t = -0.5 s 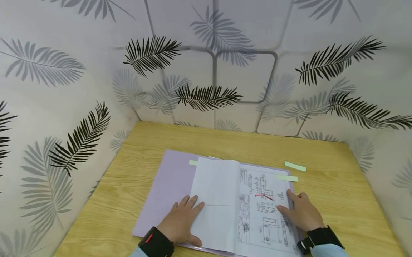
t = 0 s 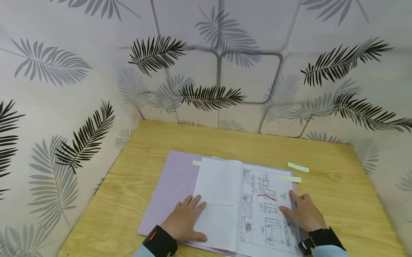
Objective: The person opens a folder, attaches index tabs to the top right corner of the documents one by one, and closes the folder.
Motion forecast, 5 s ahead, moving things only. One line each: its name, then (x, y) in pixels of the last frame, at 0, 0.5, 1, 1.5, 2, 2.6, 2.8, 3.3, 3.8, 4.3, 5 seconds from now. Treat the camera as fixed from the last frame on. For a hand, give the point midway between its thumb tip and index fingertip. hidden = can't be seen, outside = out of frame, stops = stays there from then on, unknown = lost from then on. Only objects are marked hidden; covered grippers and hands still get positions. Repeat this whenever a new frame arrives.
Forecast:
technical drawing page with red mark: (269, 211) (269, 211) (269, 211) (270, 213) (270, 213) (260, 208) (249, 202) (225, 202) (220, 203) stops
left hand: (208, 213) (208, 211) (209, 211) (209, 209) (211, 204) (213, 201) (211, 196) (200, 185) (201, 189) (205, 195) (212, 204)
right hand: (280, 194) (279, 193) (282, 194) (287, 192) (285, 190) (264, 192) (252, 193) (240, 193) (233, 198) (232, 199) (232, 201)

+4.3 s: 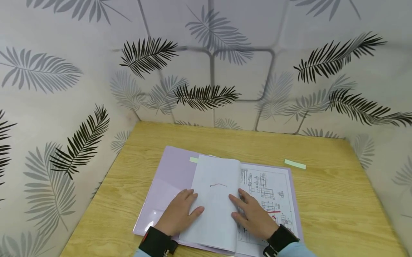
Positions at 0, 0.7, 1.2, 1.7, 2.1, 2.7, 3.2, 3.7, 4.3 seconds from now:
pale green index tab pad: (295, 164) (295, 164) (295, 164) (295, 164) (295, 163) (294, 163) (293, 161) (260, 165) (235, 182)
left hand: (202, 195) (209, 204) (208, 204) (210, 206) (218, 207) (220, 206) (224, 202) (229, 176) (235, 175)
right hand: (229, 199) (229, 200) (230, 199) (247, 186) (289, 164) (290, 162) (289, 160) (260, 164) (237, 179)

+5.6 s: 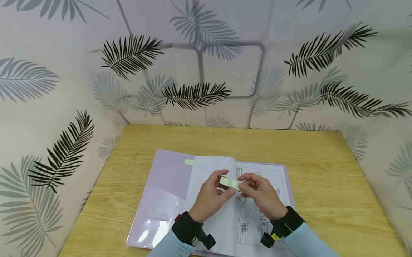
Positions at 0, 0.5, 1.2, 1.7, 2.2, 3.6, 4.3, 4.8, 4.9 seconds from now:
pale green index tab pad: (230, 183) (231, 186) (235, 187) (237, 198) (237, 197) (288, 159) stops
right hand: (237, 178) (238, 180) (237, 179) (229, 183) (230, 183) (283, 156) (285, 158) stops

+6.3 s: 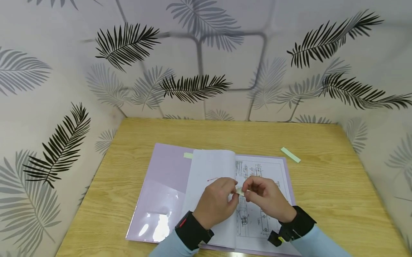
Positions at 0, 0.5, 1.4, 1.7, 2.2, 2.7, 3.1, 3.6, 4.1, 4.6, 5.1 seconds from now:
single pale green index tab: (239, 191) (246, 194) (273, 166) stops
left hand: (234, 188) (239, 192) (261, 183) (265, 181) (267, 175) stops
right hand: (241, 186) (248, 187) (272, 161) stops

